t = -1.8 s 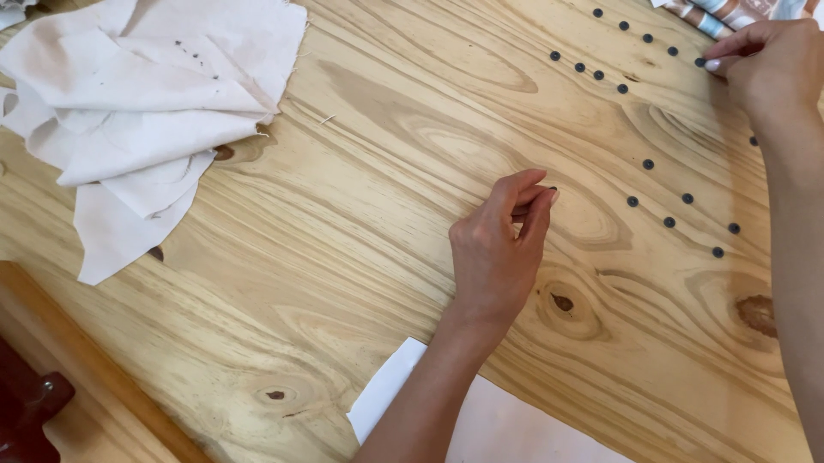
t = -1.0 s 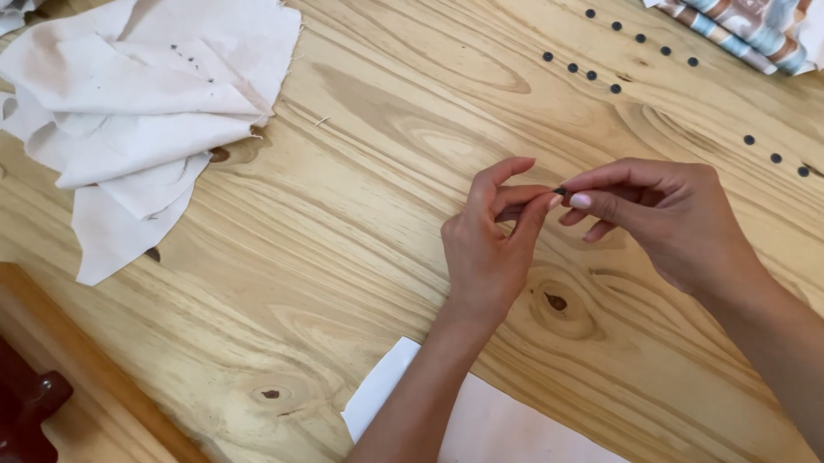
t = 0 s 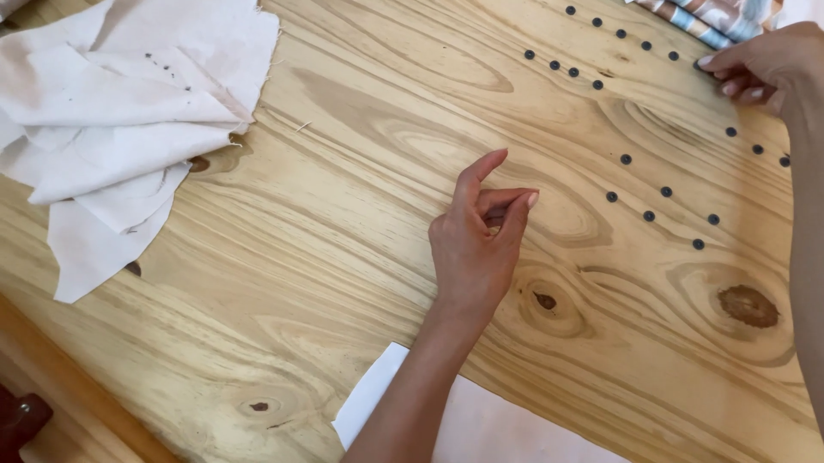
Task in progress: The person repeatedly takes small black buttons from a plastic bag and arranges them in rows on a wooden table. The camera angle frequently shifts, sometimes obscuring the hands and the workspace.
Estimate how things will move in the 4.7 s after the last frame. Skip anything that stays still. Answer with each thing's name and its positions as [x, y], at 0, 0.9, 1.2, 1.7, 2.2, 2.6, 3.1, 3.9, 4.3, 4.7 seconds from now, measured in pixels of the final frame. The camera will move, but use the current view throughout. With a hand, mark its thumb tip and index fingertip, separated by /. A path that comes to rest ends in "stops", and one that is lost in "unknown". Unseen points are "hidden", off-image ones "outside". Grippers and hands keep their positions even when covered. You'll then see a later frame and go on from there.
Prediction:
left hand: [530, 194]/[504, 155] [530, 193]/[513, 161] [529, 193]/[513, 163] [528, 193]/[513, 162] [528, 191]/[513, 161] [523, 188]/[517, 166] [620, 361]/[593, 352] outside outside outside
right hand: [702, 67]/[722, 67] [700, 66]/[706, 55] [694, 48]/[706, 37] [682, 51]/[684, 40] [704, 60]/[703, 49] [741, 57]/[731, 57] outside outside outside outside

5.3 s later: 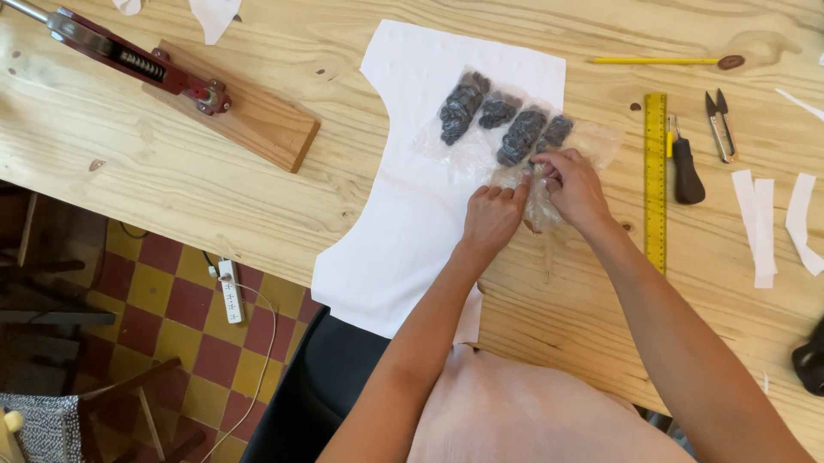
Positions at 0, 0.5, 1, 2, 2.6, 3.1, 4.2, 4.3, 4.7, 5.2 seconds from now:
left hand: [512, 196]/[524, 180] [515, 196]/[524, 180] [514, 202]/[521, 185] [519, 186]/[522, 188] [520, 190]/[524, 190] [509, 202]/[509, 205] [515, 191]/[515, 193] [517, 190]/[517, 196] [516, 191]/[514, 191] [505, 198]/[504, 197]
right hand: [548, 182]/[535, 162] [551, 181]/[535, 175] [542, 183]/[534, 176] [536, 182]/[535, 171] [535, 183]/[534, 173] [532, 187]/[532, 176] [529, 187]/[532, 177] [530, 187]/[533, 177] [532, 188]/[533, 178] [527, 180]/[526, 169]

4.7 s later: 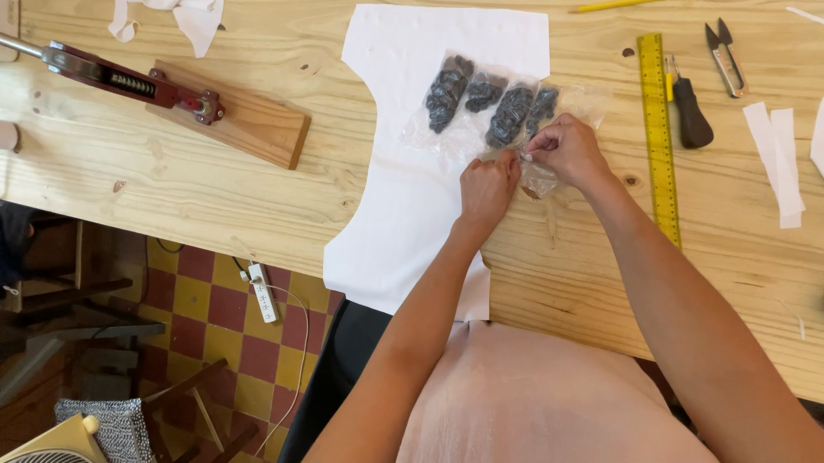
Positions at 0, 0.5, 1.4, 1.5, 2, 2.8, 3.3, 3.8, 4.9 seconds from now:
small black button: hidden [500, 167] [541, 192] [543, 193] [555, 186] hidden hidden hidden [554, 198]
left hand: [513, 163]/[511, 163] [497, 171]/[497, 170] [540, 177]/[529, 171] [519, 170]/[514, 173] [492, 195]/[497, 180] [513, 173]/[513, 180] [512, 171]/[513, 171] [512, 173]/[516, 168] [522, 188]/[519, 185]
right hand: [530, 158]/[530, 147] [517, 150]/[515, 138] [546, 153]/[525, 165] [548, 152]/[524, 166] [569, 143]/[542, 153] [525, 169]/[519, 157] [523, 167]/[526, 156] [524, 182]/[515, 166] [554, 157]/[532, 168]

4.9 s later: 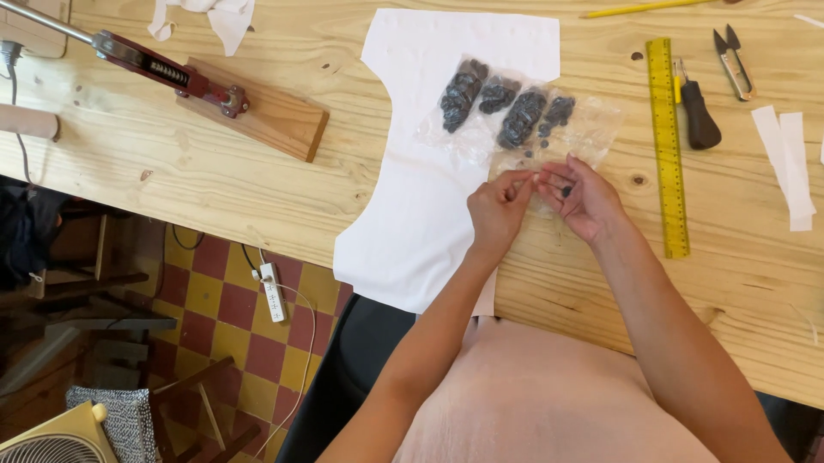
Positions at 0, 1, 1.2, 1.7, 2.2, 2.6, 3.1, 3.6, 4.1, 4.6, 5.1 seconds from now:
left hand: [535, 181]/[532, 178] [519, 182]/[522, 167] [520, 188]/[523, 173] [525, 182]/[523, 158] [526, 162]/[521, 171] [514, 186]/[521, 177] [517, 186]/[521, 167] [513, 183]/[521, 159] [507, 193]/[521, 179] [509, 188]/[521, 173] [511, 192]/[521, 172]
right hand: [566, 152]/[545, 163] [539, 156]/[529, 144] [538, 161]/[526, 147] [539, 159]/[529, 145] [538, 161]/[531, 153] [536, 172]/[528, 158] [536, 171]/[527, 157] [537, 170]/[528, 153] [536, 169]/[532, 157] [533, 170]/[531, 158] [537, 177]/[533, 165]

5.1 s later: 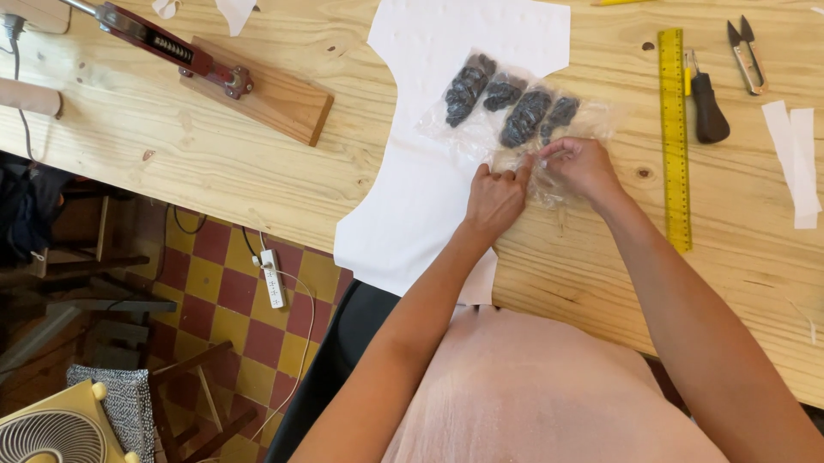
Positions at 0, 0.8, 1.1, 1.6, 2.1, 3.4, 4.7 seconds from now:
small black button: hidden hidden hidden hidden hidden [539, 150] outside
left hand: [516, 181]/[527, 161] [521, 168]/[525, 168] [520, 165]/[523, 165] [514, 170]/[512, 169] [517, 177]/[510, 173] [530, 157]/[532, 142] outside
right hand: [543, 167]/[540, 154] [537, 166]/[534, 158] [538, 166]/[534, 158] [534, 169]/[532, 160] [537, 170]/[535, 161] [541, 147]/[542, 165] outside

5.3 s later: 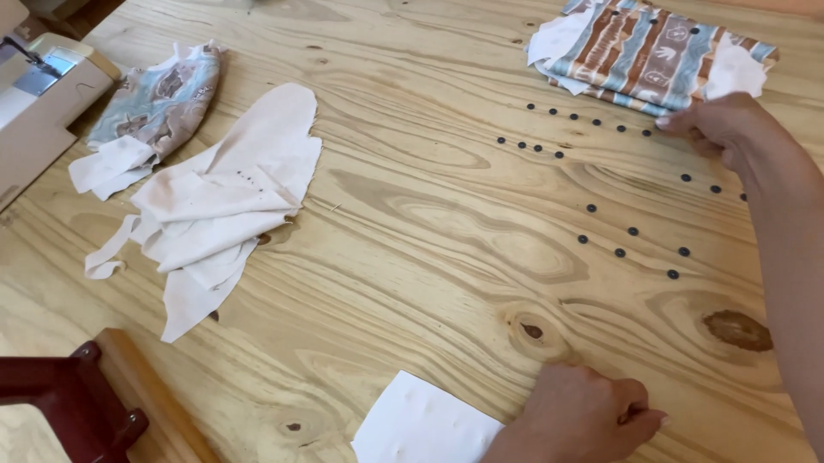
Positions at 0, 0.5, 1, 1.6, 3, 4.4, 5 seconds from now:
small black button: [661, 126] [541, 114] [561, 116] [583, 129] [671, 139] [664, 140] [664, 140]
small black button: hidden hidden hidden hidden hidden [713, 137] [695, 144]
left hand: [658, 417]/[624, 424] [648, 410]/[620, 414] [637, 406]/[610, 410] [638, 405]/[605, 414] [635, 404]/[607, 414] [633, 408]/[600, 415] [633, 407]/[600, 415]
right hand: [660, 123]/[679, 127] [538, 113]/[544, 110] [559, 112]/[562, 108] [583, 126]/[587, 123] [669, 139]/[722, 134] [715, 137]/[708, 138] [694, 143]/[709, 145]

